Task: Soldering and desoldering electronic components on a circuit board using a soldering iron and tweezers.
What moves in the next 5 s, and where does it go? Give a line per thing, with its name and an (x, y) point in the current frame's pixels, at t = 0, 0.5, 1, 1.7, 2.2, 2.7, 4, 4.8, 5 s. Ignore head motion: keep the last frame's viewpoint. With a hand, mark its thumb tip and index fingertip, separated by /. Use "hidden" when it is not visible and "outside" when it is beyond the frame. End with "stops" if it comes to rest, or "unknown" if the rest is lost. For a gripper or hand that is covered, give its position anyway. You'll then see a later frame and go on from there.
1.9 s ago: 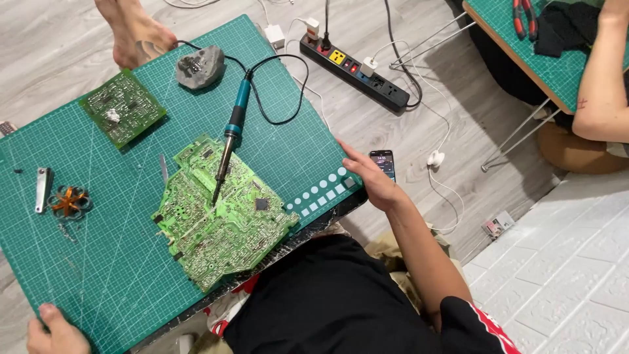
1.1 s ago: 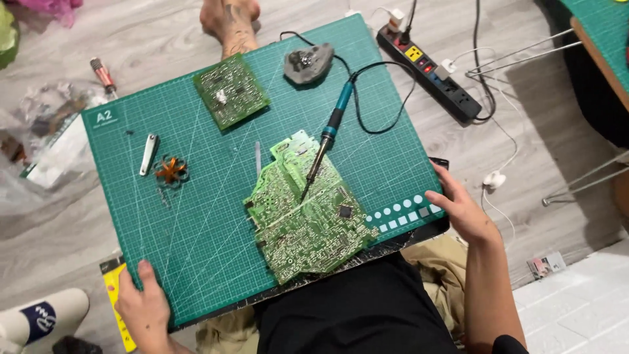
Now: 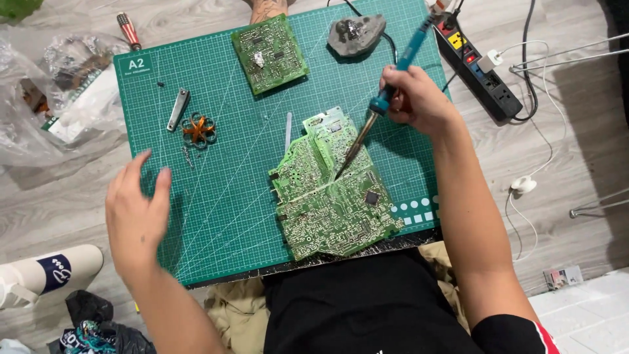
teal soldering iron: (383, 98) (393, 116) (391, 119) (387, 123) (387, 131) (389, 128) (394, 116) (388, 126) (388, 126)
metal tweezers: (288, 133) (288, 133) (288, 133) (288, 133) (288, 133) (288, 133) (277, 146) (255, 148) (265, 142)
left hand: (167, 172)/(147, 152) (166, 115)/(164, 113) (218, 122)/(217, 124) (321, 319)/(316, 300) (352, 306)/(348, 313) (293, 147)/(296, 148) (271, 139)/(268, 130) (256, 139)/(254, 129) (268, 135)/(263, 125)
right hand: (384, 73)/(387, 87) (383, 103)/(372, 112) (384, 114)/(379, 118) (386, 112)/(379, 121) (381, 123)/(373, 129) (386, 147)/(375, 132) (392, 122)/(383, 114) (378, 134)/(372, 135) (378, 135)/(372, 135)

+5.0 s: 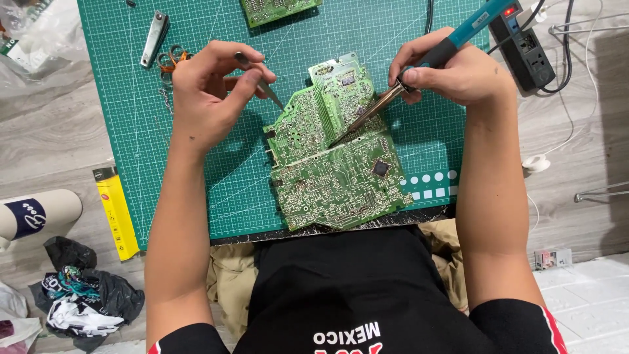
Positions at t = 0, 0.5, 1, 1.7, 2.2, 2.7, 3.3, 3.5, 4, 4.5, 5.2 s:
teal soldering iron: (421, 71) (421, 71) (418, 75) (435, 53) (439, 50) (447, 42) (444, 49) (446, 47) (447, 46) (448, 55) (450, 53)
metal tweezers: (260, 82) (268, 81) (274, 85) (272, 77) (270, 78) (272, 73) (281, 76) (280, 78) (271, 84) (273, 88) (278, 87)
large green circuit board: (336, 148) (336, 148) (336, 148) (324, 152) (328, 155) (334, 155) (335, 150) (333, 157) stops
left hand: (265, 72)/(258, 57) (275, 74)/(268, 55) (282, 83)/(281, 68) (287, 81)/(279, 62) (285, 77)/(271, 67) (284, 72)/(272, 64) (292, 77)/(285, 61) (292, 79)/(288, 64) (277, 78)/(274, 58) (279, 80)/(274, 60) (291, 92)/(283, 71)
right hand: (403, 83)/(395, 82) (404, 84)/(394, 82) (404, 92)/(394, 91) (412, 72)/(404, 64) (406, 65)/(403, 61) (409, 59)/(405, 64) (417, 62)/(410, 66) (415, 61)/(407, 65) (416, 53)/(407, 60) (405, 72)/(406, 68) (412, 73)/(408, 67)

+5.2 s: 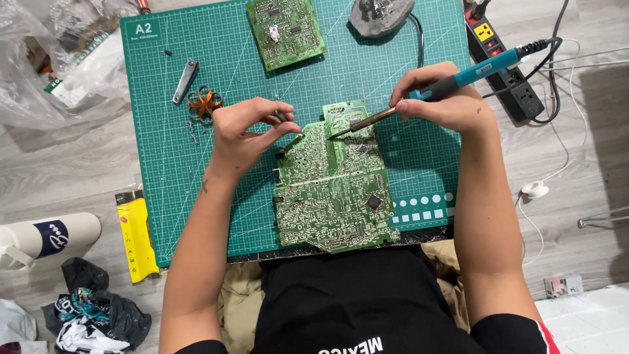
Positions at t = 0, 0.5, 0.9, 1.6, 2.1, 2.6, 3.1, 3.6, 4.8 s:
left hand: (298, 126)/(292, 110) (306, 130)/(301, 119) (307, 132)/(303, 115) (302, 128)/(299, 116) (301, 130)/(297, 119) (301, 130)/(298, 120) (302, 136)/(300, 126) (303, 137)/(302, 130) (294, 123)/(286, 121)
right hand: (399, 111)/(395, 106) (398, 111)/(394, 106) (401, 110)/(397, 105) (409, 101)/(403, 96) (404, 98)/(398, 97) (406, 100)/(401, 104) (400, 92)/(397, 99) stops

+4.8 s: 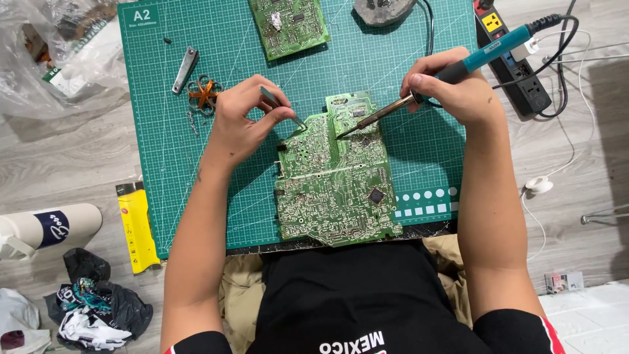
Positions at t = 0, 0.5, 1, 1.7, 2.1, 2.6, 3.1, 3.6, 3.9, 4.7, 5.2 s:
metal tweezers: (283, 108) (282, 110) (284, 112) (289, 117) (285, 119) (279, 124) (278, 124) (278, 123) (278, 120) (270, 115) (279, 109)
left hand: (297, 111)/(289, 110) (298, 114)/(287, 112) (301, 117)/(293, 113) (308, 123)/(300, 118) (305, 122)/(297, 121) (295, 119)/(288, 118) (296, 123)/(276, 128) (295, 125)/(273, 131) (289, 118)/(282, 121) (278, 115)/(277, 117) (294, 112)/(284, 109)

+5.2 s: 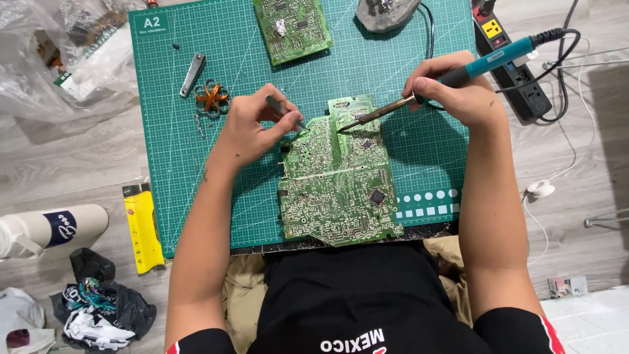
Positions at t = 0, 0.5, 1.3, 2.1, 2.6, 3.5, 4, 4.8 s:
metal tweezers: (285, 113) (294, 110) (298, 115) (291, 111) stops
left hand: (299, 116)/(290, 113) (309, 122)/(297, 115) (311, 128)/(314, 106) (304, 120)/(305, 112) stops

